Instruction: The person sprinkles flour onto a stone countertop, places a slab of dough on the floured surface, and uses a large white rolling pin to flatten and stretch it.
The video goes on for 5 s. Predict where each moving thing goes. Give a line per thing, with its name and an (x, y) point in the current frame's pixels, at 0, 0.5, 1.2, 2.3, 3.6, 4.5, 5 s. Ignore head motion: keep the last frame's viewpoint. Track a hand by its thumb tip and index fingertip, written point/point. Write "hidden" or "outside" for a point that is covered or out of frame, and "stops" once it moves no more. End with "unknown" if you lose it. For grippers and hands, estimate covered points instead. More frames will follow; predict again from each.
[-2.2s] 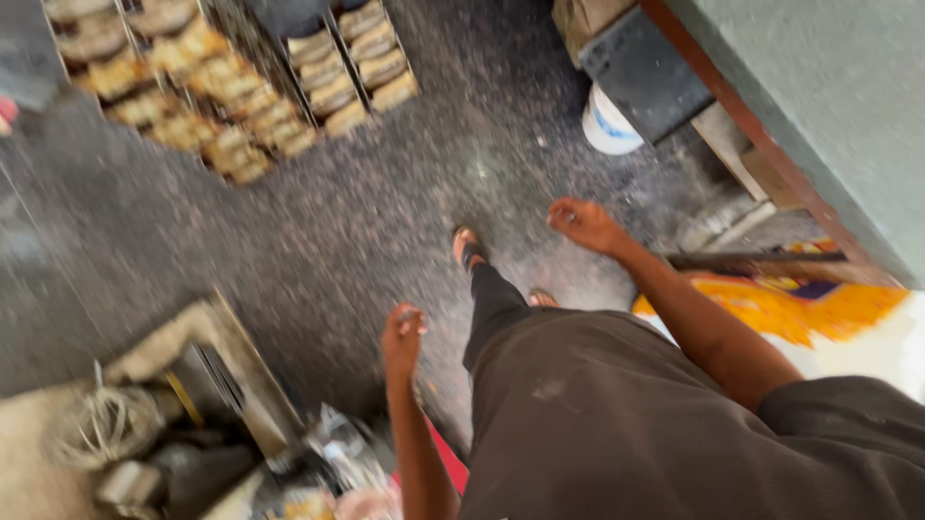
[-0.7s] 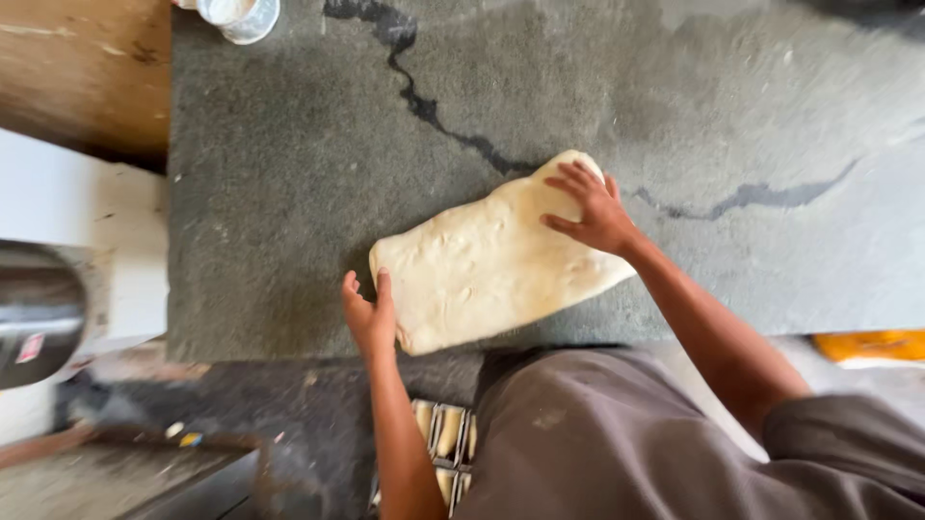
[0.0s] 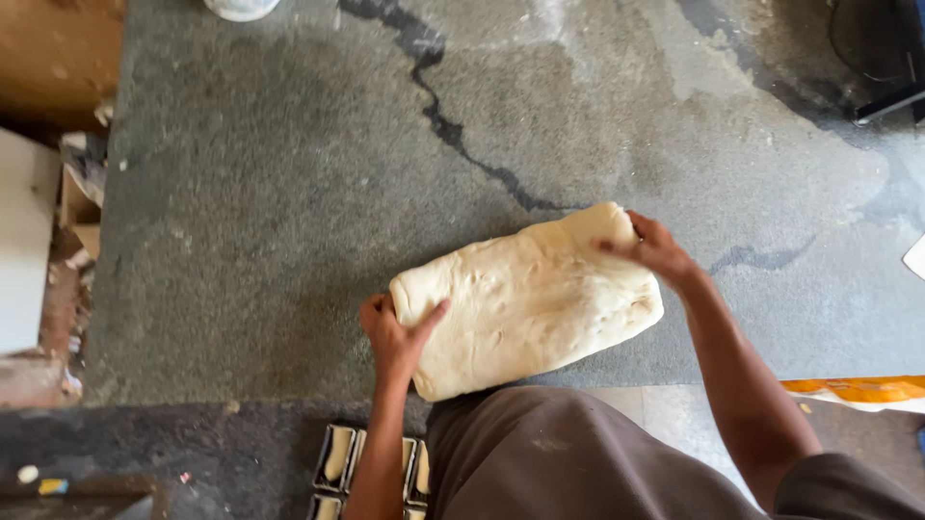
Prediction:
slab of pale dough: (526, 300) (544, 308) (547, 100) stops
left hand: (446, 305)/(414, 298) (515, 289)/(474, 280) (498, 95)/(463, 68) (485, 296)/(458, 266) (490, 298)/(464, 269) stops
right hand: (592, 246)/(603, 220) (611, 260)/(625, 223) (666, 135)/(716, 98) (625, 303)/(645, 259) (651, 293)/(679, 273) (594, 152)/(608, 146) (589, 146)/(601, 139)

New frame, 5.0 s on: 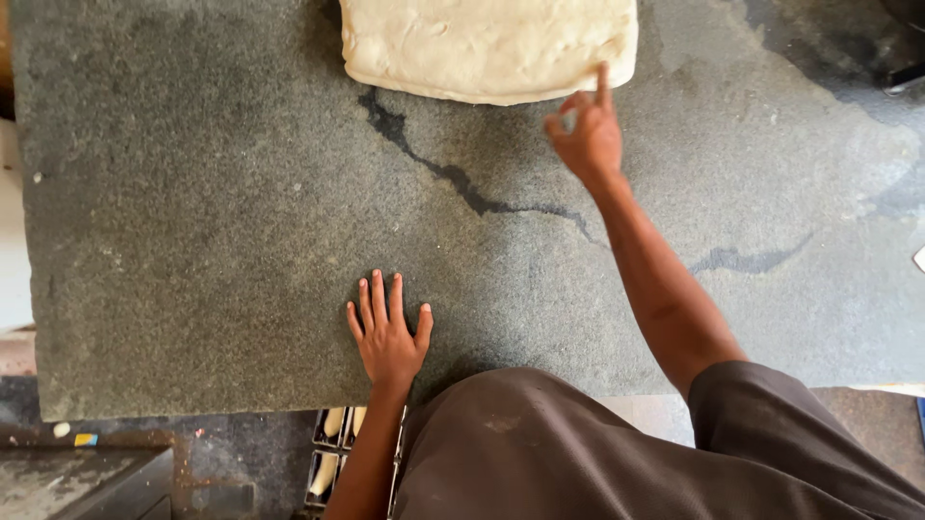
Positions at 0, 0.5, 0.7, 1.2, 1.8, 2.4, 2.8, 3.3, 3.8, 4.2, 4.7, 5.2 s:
left hand: (423, 306)/(395, 277) (417, 314)/(389, 283) (414, 312)/(386, 281) (419, 307)/(391, 273) (411, 293)/(379, 257) (512, 293)/(473, 245) (771, 329)/(758, 311) outside outside outside outside outside
right hand: (548, 118)/(565, 106) (486, 269)/(495, 215) (449, 304)/(451, 249) (565, 301)/(575, 281) (561, 331)/(587, 297) (645, 431)/(632, 380) (819, 446)/(799, 437) outside outside outside (913, 287)/(902, 281) (859, 286)/(851, 282)

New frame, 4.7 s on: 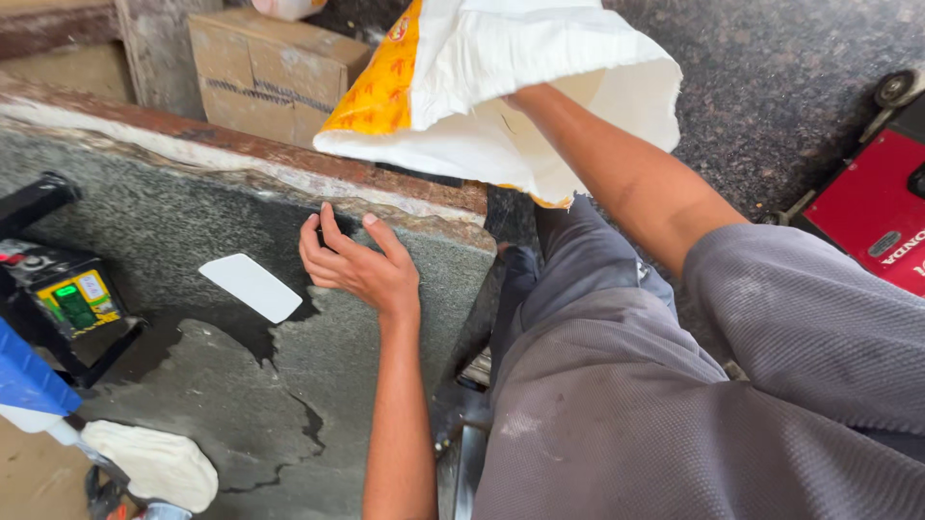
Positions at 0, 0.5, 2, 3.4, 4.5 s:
left hand: (367, 221)/(329, 214) (373, 229)/(328, 217) outside outside outside
right hand: (457, 63)/(457, 56) (493, 57)/(494, 45) (472, 71)/(480, 135) outside (264, 449)/(277, 454)

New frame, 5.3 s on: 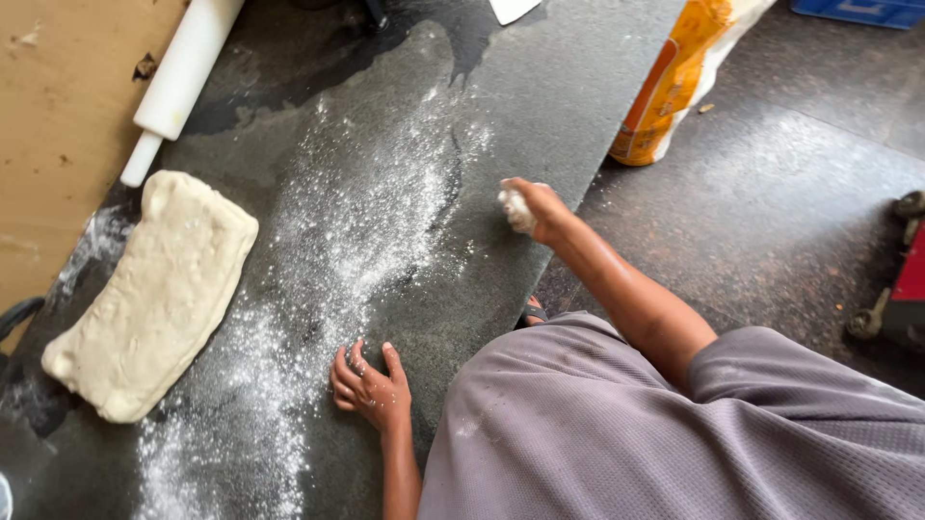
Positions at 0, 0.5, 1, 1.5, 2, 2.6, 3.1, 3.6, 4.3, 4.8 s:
slab of pale dough: (153, 295) (153, 295) (153, 295) (153, 295) (153, 295) (153, 295) (153, 295) (188, 242) (130, 259) (266, 328)
left hand: (387, 347)/(359, 342) (309, 483)/(301, 484) outside outside outside outside (119, 483)/(110, 485) (35, 291)/(45, 332) (49, 321)/(24, 351) (180, 409)/(110, 443)
right hand: (507, 183)/(505, 196) (466, 120)/(459, 131) (282, 241)/(285, 247) (34, 356)/(48, 375) outside (178, 130)/(199, 137) (237, 109)/(249, 104) (154, 138)/(176, 124) (163, 210)/(150, 175) (212, 193)/(218, 156)

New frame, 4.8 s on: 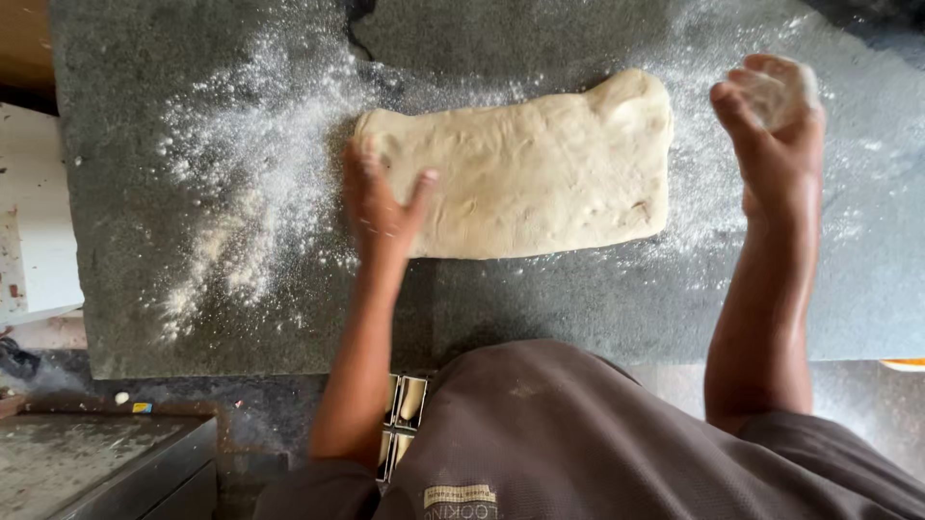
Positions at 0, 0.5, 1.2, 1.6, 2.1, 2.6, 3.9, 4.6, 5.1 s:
left hand: (431, 173)/(366, 134) (483, 209)/(449, 167) (485, 211)/(450, 170) (472, 249)/(430, 207) (281, 260)/(253, 250) (265, 263)/(231, 252) (509, 214)/(476, 174) (519, 223)/(487, 181) (346, 282)/(324, 279)
right hand: (711, 94)/(750, 61) (583, 177)/(597, 129) (649, 257)/(651, 242) (641, 294)/(641, 285) (370, 155)/(376, 144) (188, 59)/(209, 28) (921, 172)/outside outside outside/(912, 60)

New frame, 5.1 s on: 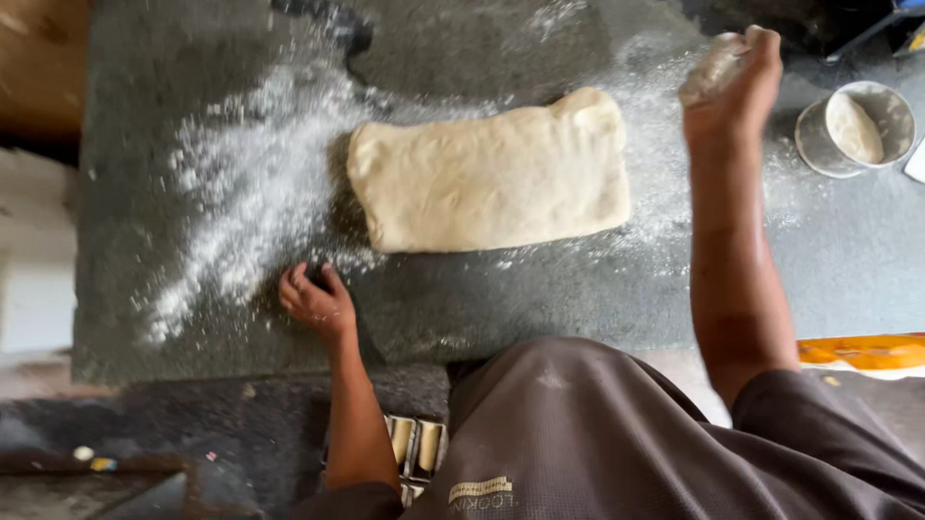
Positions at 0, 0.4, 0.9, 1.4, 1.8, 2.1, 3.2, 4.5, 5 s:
slab of pale dough: (491, 178) (491, 178) (491, 178) (491, 178) (491, 178) (519, 163) (515, 133) (520, 215) (520, 215)
left hand: (326, 263)/(305, 261) (331, 264)/(313, 266) (336, 269)/(315, 270) (351, 252)/(327, 248) (410, 193)/(380, 206) (430, 180)/(422, 201) (426, 147)/(402, 156) (510, 236)/(471, 186) (529, 233)/(482, 178)
right hand: (751, 36)/(739, 42) outside/(478, 17) (446, 70)/(431, 84) (631, 120)/(617, 127) (675, 183)/(670, 187) (647, 167)/(638, 188) (622, 159)/(621, 158) (593, 237)/(593, 211) (644, 181)/(636, 169)

